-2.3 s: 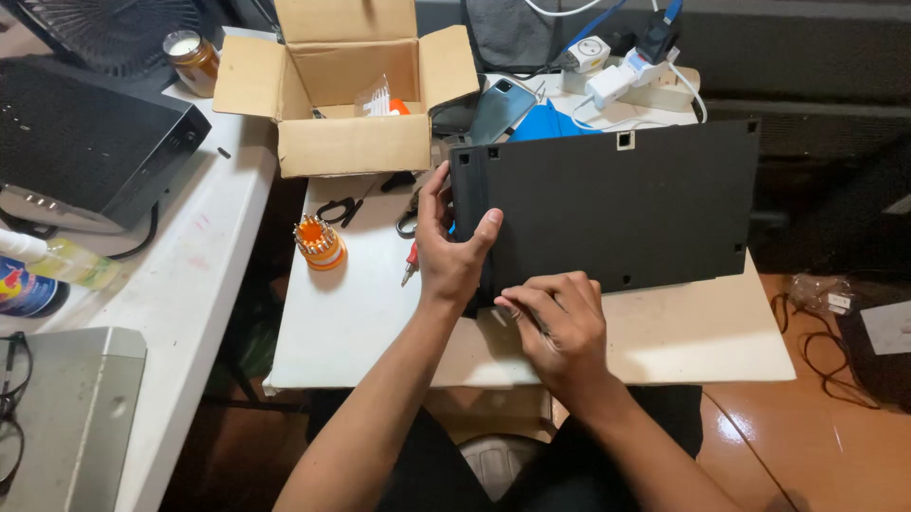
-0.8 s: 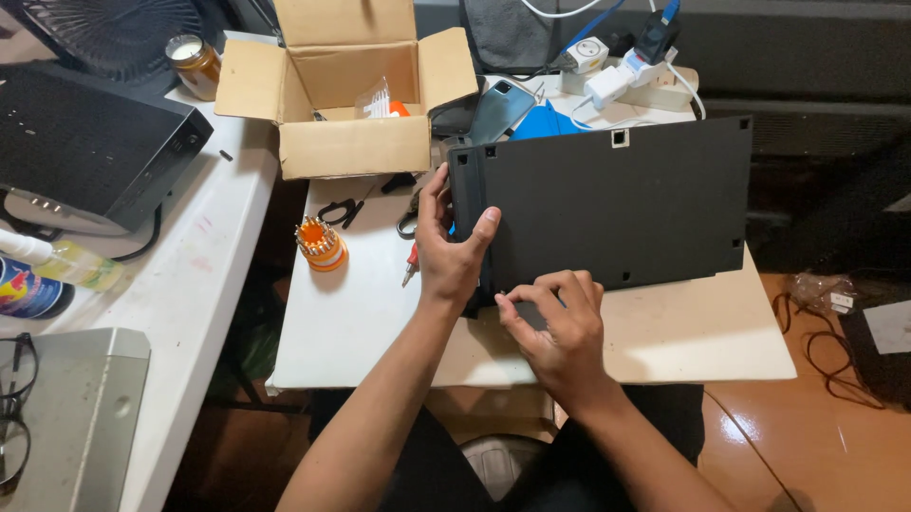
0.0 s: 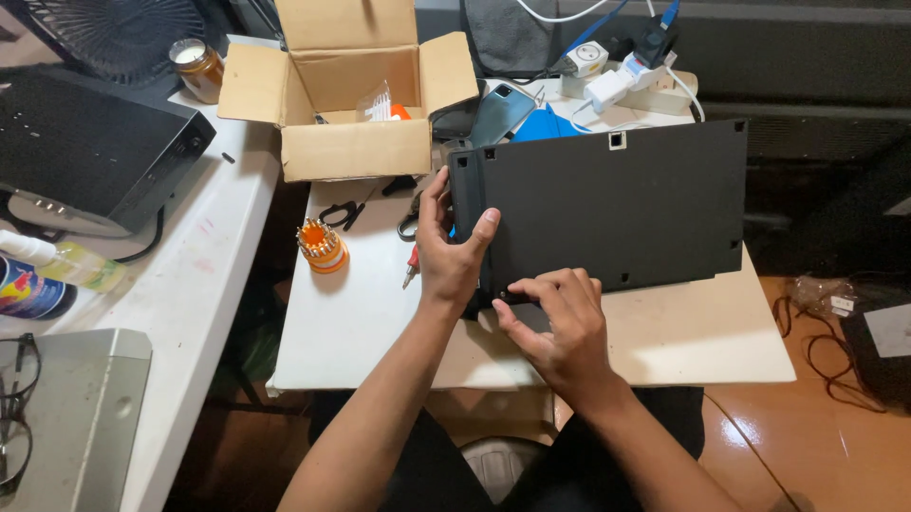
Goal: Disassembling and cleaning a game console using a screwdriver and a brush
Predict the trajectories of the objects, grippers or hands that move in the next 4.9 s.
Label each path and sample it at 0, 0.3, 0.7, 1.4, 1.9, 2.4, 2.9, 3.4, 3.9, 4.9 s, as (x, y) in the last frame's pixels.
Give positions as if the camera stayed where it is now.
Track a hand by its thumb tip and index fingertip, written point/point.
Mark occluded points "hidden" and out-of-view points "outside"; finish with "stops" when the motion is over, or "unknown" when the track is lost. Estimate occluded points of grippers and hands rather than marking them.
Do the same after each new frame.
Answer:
right hand: (499, 300)/(512, 293) (502, 293)/(502, 294) (497, 292)/(506, 293) (498, 292)/(503, 292) (508, 294)/(508, 284) (501, 295)/(502, 291) (499, 297)/(508, 286) (505, 286)/(516, 287) (509, 284)/(516, 283) (499, 290)/(508, 274)

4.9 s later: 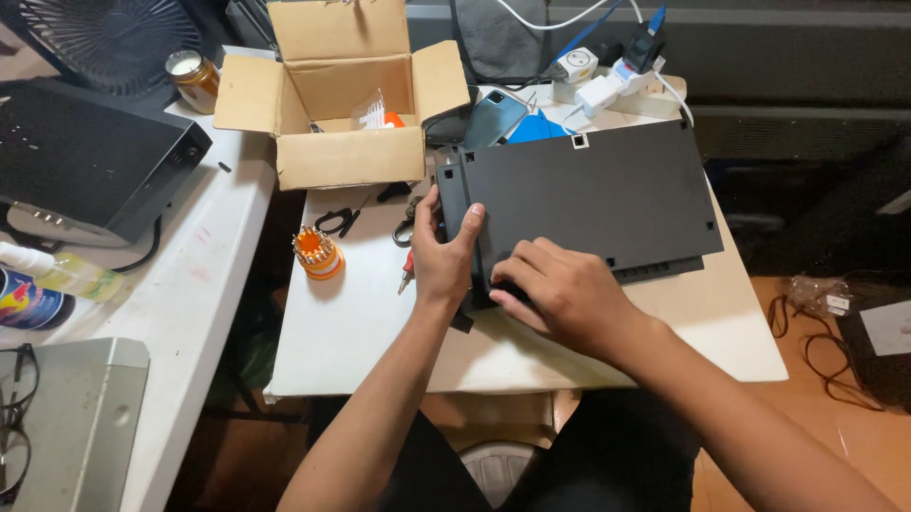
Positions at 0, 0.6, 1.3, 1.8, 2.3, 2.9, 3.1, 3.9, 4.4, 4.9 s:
black game console: (578, 209) (578, 211) (582, 214) (594, 219) stops
red-handled screwdriver: (407, 269) (407, 269) (407, 269) (407, 269) (402, 268) (397, 268) (423, 236) (496, 235) (490, 235) (515, 239)
left hand: (478, 207)/(438, 185) (482, 205)/(443, 192) (492, 189)/(455, 187) (508, 198)/(472, 202) (410, 252)/(394, 231) (414, 272)/(391, 244) (433, 258)/(402, 210) (503, 251)/(481, 206) (499, 249)/(475, 204) (506, 250)/(521, 207)
right hand: (495, 293)/(503, 277) (507, 288)/(502, 275) (512, 274)/(503, 261) (520, 280)/(512, 266) (519, 281)/(528, 271) (520, 281)/(515, 262) (521, 281)/(513, 269) (521, 281)/(521, 264) (519, 279)/(520, 265) (563, 253)/(560, 207)

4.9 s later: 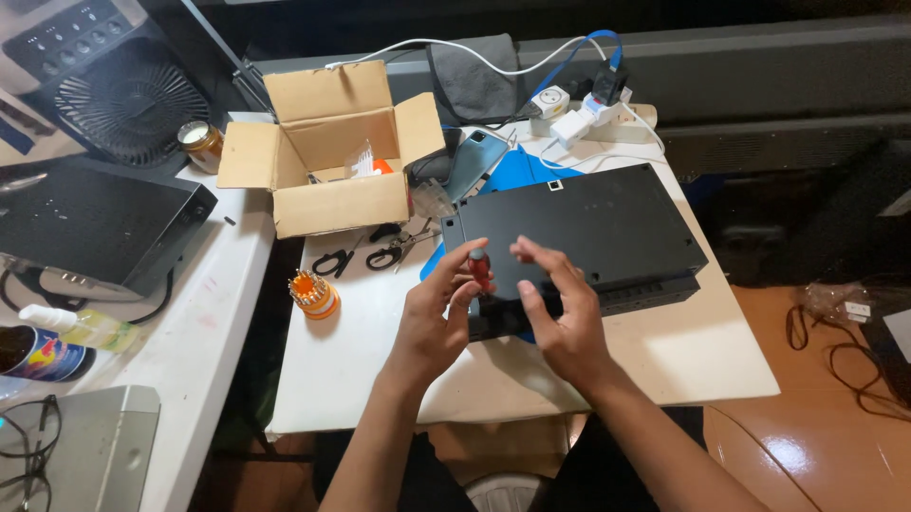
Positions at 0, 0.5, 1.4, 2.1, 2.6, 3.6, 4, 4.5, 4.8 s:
red-handled screwdriver: (481, 272) (476, 272) (463, 266) (479, 268) (484, 259) (482, 258) (389, 247) (420, 253) (446, 253)
left hand: (473, 283)/(482, 242) (483, 282)/(491, 274) (466, 295)/(483, 288) (475, 281)/(495, 272) (489, 276)/(490, 259) (482, 283)/(492, 262) (410, 259)/(405, 248) (454, 271)/(409, 227) (479, 277)/(447, 224)
right hand: (526, 283)/(518, 240) (468, 267)/(467, 255) (443, 274)/(439, 248) (457, 282)/(469, 246) (497, 246)/(468, 225) (473, 270)/(482, 236) (477, 297)/(487, 290) (488, 282)/(490, 287) (500, 269)/(496, 267)

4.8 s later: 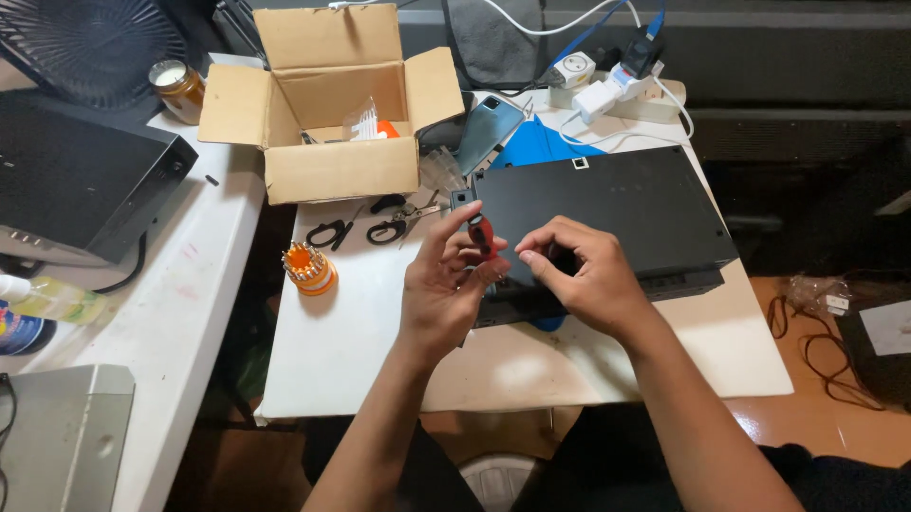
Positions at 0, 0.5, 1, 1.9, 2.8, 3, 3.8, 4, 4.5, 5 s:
black game console: (592, 232) (592, 232) (592, 232) (592, 232) (592, 232) (592, 234) (669, 263) (672, 264) (650, 279) (644, 277)
red-handled screwdriver: (484, 239) (506, 247) (520, 259) (482, 242) (412, 264) stops
left hand: (504, 263)/(472, 201) (511, 276)/(513, 249) (511, 277)/(521, 260) (520, 266)/(483, 259) (484, 244)/(456, 231) (507, 250)/(467, 228) (554, 311)/(537, 242) (558, 310)/(540, 240) (551, 292)/(537, 238) (520, 268)/(526, 247)
right hand: (526, 255)/(522, 252) (501, 252)/(517, 230) (506, 270)/(518, 237) (512, 285)/(518, 269) (502, 280)/(506, 282) (596, 208)/(592, 208) (855, 283)/(838, 284) (860, 287)/(840, 288) (822, 276)/(817, 273) (804, 264)/(801, 260)

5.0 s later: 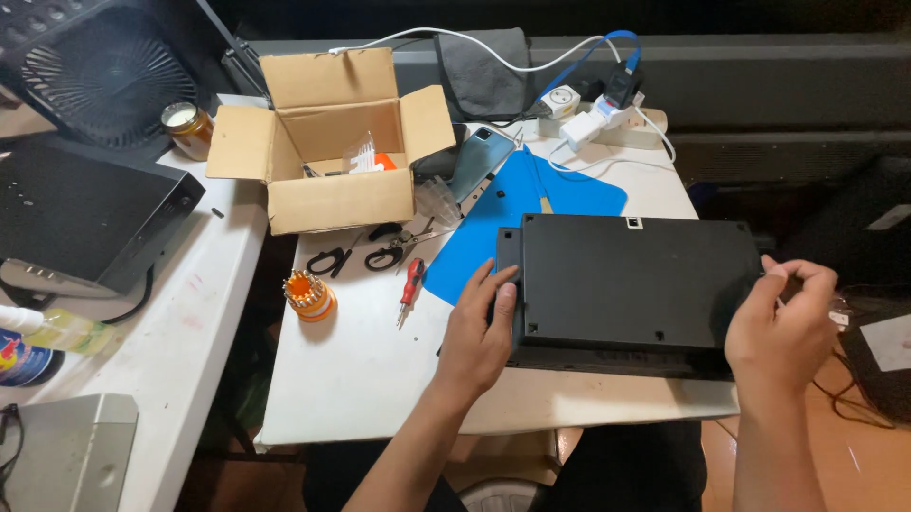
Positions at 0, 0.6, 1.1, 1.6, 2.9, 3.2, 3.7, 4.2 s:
left hand: (510, 288)/(517, 267) (472, 255)/(488, 247) (509, 288)/(527, 279) stops
right hand: (783, 279)/(781, 275) (761, 269)/(759, 266) (543, 325)/(539, 318) (535, 331)/(541, 329) (544, 333)/(553, 333) (543, 327)/(542, 326) (536, 329)/(542, 327) (536, 328)/(544, 327)

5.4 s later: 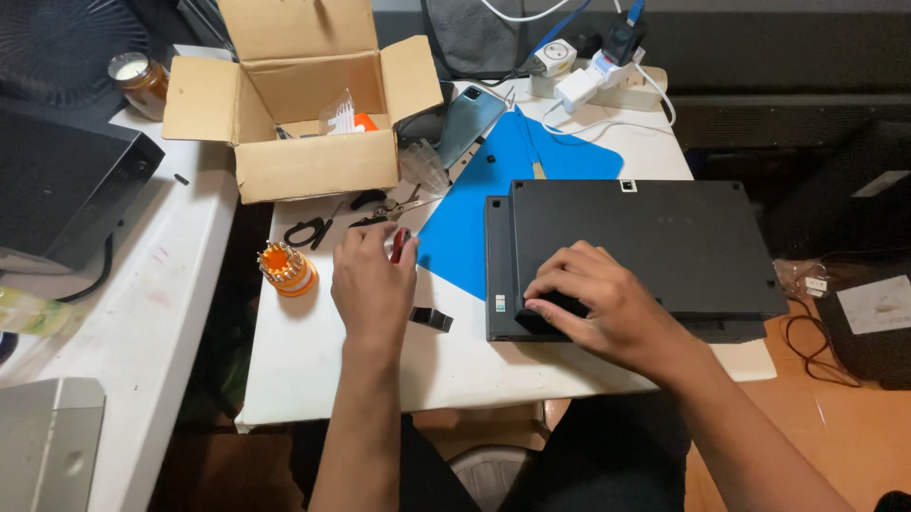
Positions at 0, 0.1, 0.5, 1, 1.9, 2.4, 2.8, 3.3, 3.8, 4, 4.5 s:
red-handled screwdriver: (399, 246) (401, 245) (428, 218) (506, 273) (515, 269) (540, 272) (541, 270) (543, 270) (544, 268) (542, 274) (534, 264)
left hand: (408, 241)/(391, 228) (414, 254)/(392, 229) (438, 224)/(419, 192) (515, 285)/(493, 247) (524, 282)/(509, 244) (530, 285)/(548, 242) (543, 294)/(553, 266) (544, 290)/(545, 259) (540, 287)/(556, 294) (557, 304)/(556, 296) (547, 292)/(550, 294)
right hand: (531, 303)/(531, 301) (536, 308)/(532, 297) (536, 310)/(535, 305) (538, 311)/(532, 307) (539, 310)/(536, 308) (567, 276)/(546, 219) (537, 288)/(541, 256) (529, 283)/(530, 255) (540, 277)/(523, 249) (518, 299)/(527, 258) (513, 276)/(524, 246)

